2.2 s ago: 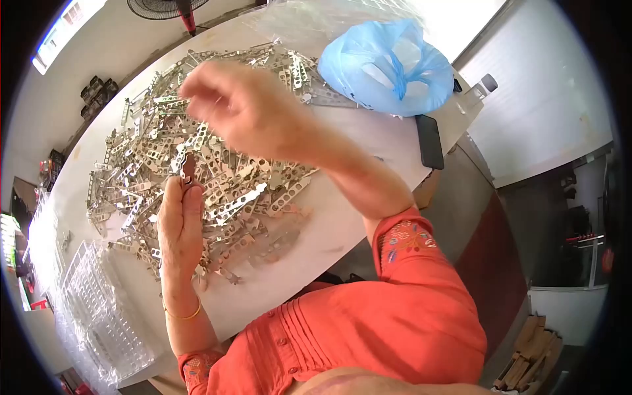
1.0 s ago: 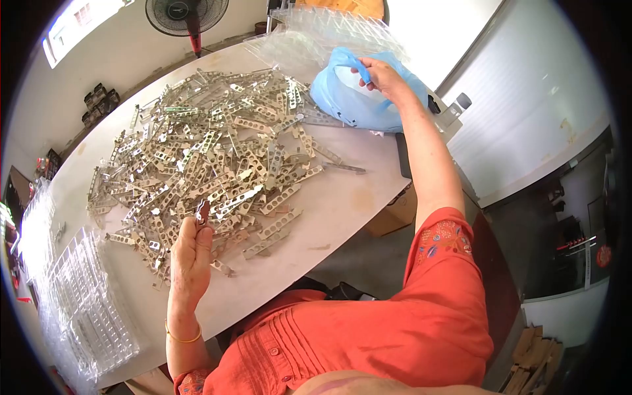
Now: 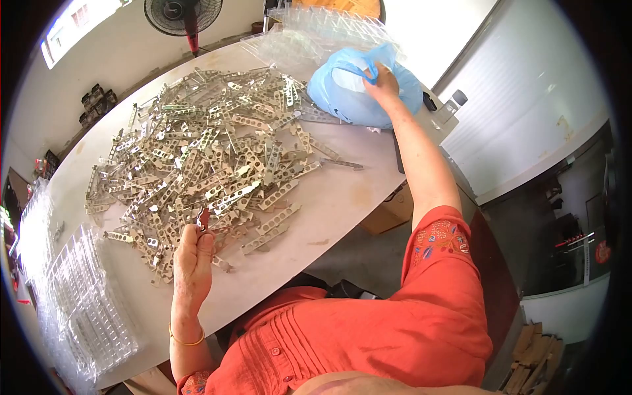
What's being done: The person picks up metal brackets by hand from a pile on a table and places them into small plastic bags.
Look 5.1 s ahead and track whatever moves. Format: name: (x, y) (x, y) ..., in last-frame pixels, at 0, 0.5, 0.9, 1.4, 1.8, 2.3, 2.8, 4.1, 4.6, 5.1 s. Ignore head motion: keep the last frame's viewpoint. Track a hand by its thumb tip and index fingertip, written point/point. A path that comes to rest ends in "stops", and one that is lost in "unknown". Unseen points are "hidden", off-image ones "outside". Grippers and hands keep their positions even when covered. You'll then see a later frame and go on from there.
perforated metal bracket: (202, 223) (196, 223) (186, 214) (176, 233) (159, 240) (157, 245) (156, 243) (157, 249) (177, 262) (181, 267)
small clear plastic bag: hidden (386, 64) (330, 48) (186, 169) (185, 199) (188, 201) (191, 210) (192, 207) (194, 203) (190, 226)
left hand: (209, 234)/(208, 246) (206, 234)/(208, 240) (198, 224)/(207, 230) (188, 230)/(198, 231) (171, 238)/(175, 240) (167, 244)/(177, 242) (168, 243)/(175, 245) (165, 249)/(168, 230) (171, 266)/(186, 252) (177, 266)/(185, 244)
right hand: (361, 75)/(367, 74) (396, 67)/(396, 70) (371, 50)/(369, 52) (195, 169)/(198, 168) (197, 152)/(198, 157) (216, 144)/(222, 149) (200, 187)/(201, 184) (201, 206)/(198, 209) (208, 187)/(203, 193) (200, 206)/(197, 212)

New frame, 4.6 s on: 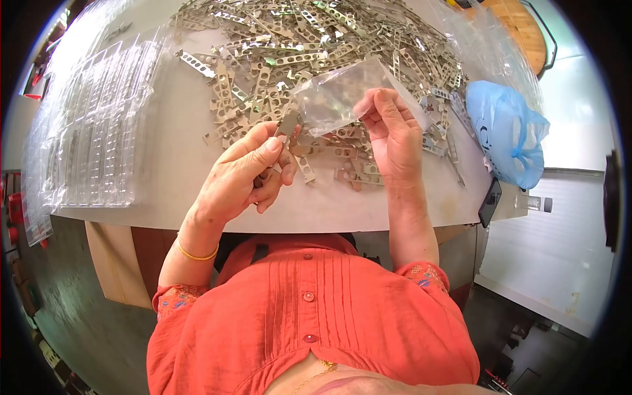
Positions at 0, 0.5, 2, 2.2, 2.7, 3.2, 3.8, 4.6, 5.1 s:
perforated metal bracket: (280, 138) (284, 148) (307, 147) (311, 148) (316, 151) (310, 153) (317, 151) (319, 154) (323, 139)
small clear plastic bag: (351, 94) (333, 114) (326, 132) (325, 131) (321, 148) (314, 150) (315, 160) (319, 161) (312, 149)
left hand: (271, 138)/(297, 135) (289, 146)/(304, 125) (296, 161)/(300, 152) (299, 162)/(299, 159) (296, 169)/(303, 150) (294, 169)/(301, 158) (298, 170)/(307, 168) (282, 161)/(280, 160) (271, 158)/(265, 156)
right hand: (384, 95)/(372, 94) (361, 105)/(347, 106) (304, 165)/(303, 149) (325, 149)/(319, 127) (303, 186)/(292, 152) (308, 172)/(298, 147) (329, 154)/(322, 137) (347, 141)/(341, 142) (350, 132)/(345, 136)

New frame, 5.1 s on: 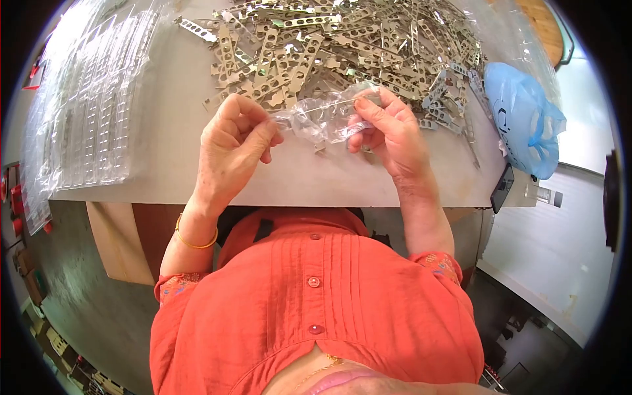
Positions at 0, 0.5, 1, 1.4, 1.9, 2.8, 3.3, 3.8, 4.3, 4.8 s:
perforated metal bracket: (336, 105) (338, 103) (351, 94) (337, 97) (337, 98) (325, 118) (336, 101) (335, 98) (344, 96) (340, 102)
small clear plastic bag: (324, 115) (322, 113) (328, 101) (322, 103) (314, 105) (321, 126) (324, 113) (318, 107) (325, 104) (331, 112)
left hand: (277, 124)/(270, 121) (272, 126)/(265, 125) (245, 100)/(239, 99) (274, 100)/(273, 107) (236, 99)/(236, 100) (303, 139)/(294, 120) (262, 109)/(260, 118) (261, 128)/(273, 102) (265, 129)/(266, 128) (277, 130)/(270, 114)
right hand: (367, 98)/(360, 102) (369, 101)/(363, 104) (375, 102)/(371, 101) (363, 102)/(360, 100) (366, 99)/(362, 98) (356, 111)/(353, 109) (369, 99)/(366, 101) (364, 97)/(362, 98) (372, 95)/(370, 96) (369, 100)/(369, 104)

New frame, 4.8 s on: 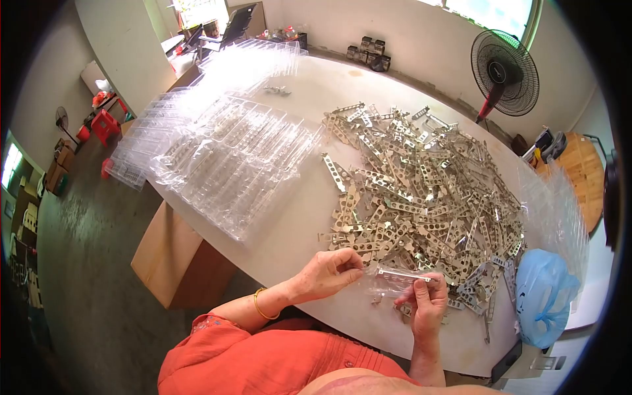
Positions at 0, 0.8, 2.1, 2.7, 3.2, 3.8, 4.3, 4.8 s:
perforated metal bracket: (405, 276) (396, 280) (383, 262) (226, 94) (240, 113) hidden hidden hidden
small clear plastic bag: (397, 280) (392, 286) (385, 265) (226, 94) (240, 113) hidden hidden hidden
left hand: (362, 278)/(362, 266) (364, 282)/(363, 279) (361, 265)/(360, 261) (221, 105)/(218, 104) (231, 119)/(232, 118) (281, 128)/(278, 125) (357, 274)/(355, 270) (366, 262)/(367, 246)
right hand: (422, 280)/(421, 282) (412, 285)/(413, 284) (404, 299)/(413, 278) (408, 316)/(406, 313) (395, 308)/(393, 305) (408, 312)/(405, 308) (427, 320)/(426, 317) (450, 307)/(449, 303)

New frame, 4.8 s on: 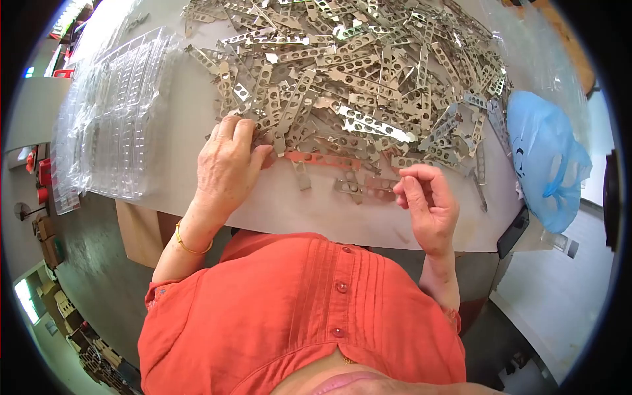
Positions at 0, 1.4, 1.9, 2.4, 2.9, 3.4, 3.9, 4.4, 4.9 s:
perforated metal bracket: hidden (315, 74) (312, 111) (320, 117) (322, 118) (325, 119) (324, 122) (332, 130) (318, 133)
left hand: (264, 149)/(254, 129) (264, 124)/(267, 113) (281, 140)/(297, 136) (288, 139)/(306, 143) (292, 140)/(310, 144) (295, 142)/(312, 146) (297, 147)/(314, 149) (301, 167)/(304, 149) (299, 171)/(303, 154)
right hand: (407, 183)/(405, 176) (319, 80)/(328, 59) (332, 98)/(323, 83) (332, 109)/(329, 87) (329, 116)/(328, 91) (332, 115)/(330, 94) (331, 119)/(330, 97) (345, 120)/(334, 91) (331, 128)/(323, 109)

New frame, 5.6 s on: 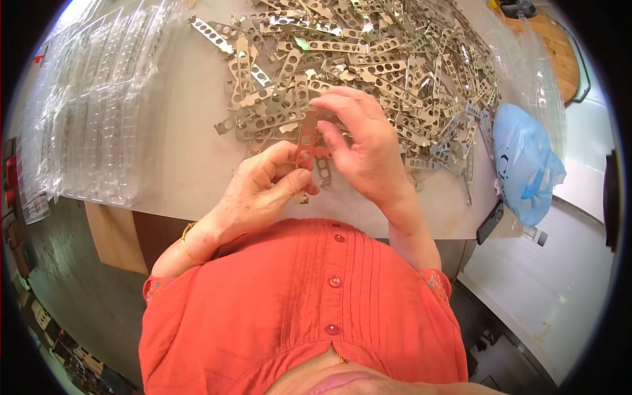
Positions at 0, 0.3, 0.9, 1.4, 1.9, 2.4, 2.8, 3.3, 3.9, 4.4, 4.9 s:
perforated metal bracket: (306, 153) (290, 154) (238, 118) (315, 152) (333, 137) (332, 140) (330, 142) stops
perforated metal bracket: hidden hidden (330, 83) (356, 144) (370, 115) (387, 126) (389, 128) (385, 122) (382, 111) (449, 153) (437, 158)
left hand: (309, 173)/(312, 163) (294, 165)/(296, 169) (236, 122)/(252, 126) (320, 162)/(326, 168) (329, 139)/(346, 148) (327, 136)/(335, 146) (327, 137)/(333, 151) (328, 142)/(333, 155) (323, 140)/(332, 153) stops
right hand: (329, 123)/(325, 103) (309, 125)/(301, 107) (348, 102)/(338, 105) (357, 155)/(350, 112) (371, 125)/(365, 122) (394, 116)/(394, 126) (390, 121)/(396, 131) (391, 115)/(393, 125) (400, 111)/(393, 119) (452, 152)/(449, 149) (440, 162)/(435, 157)

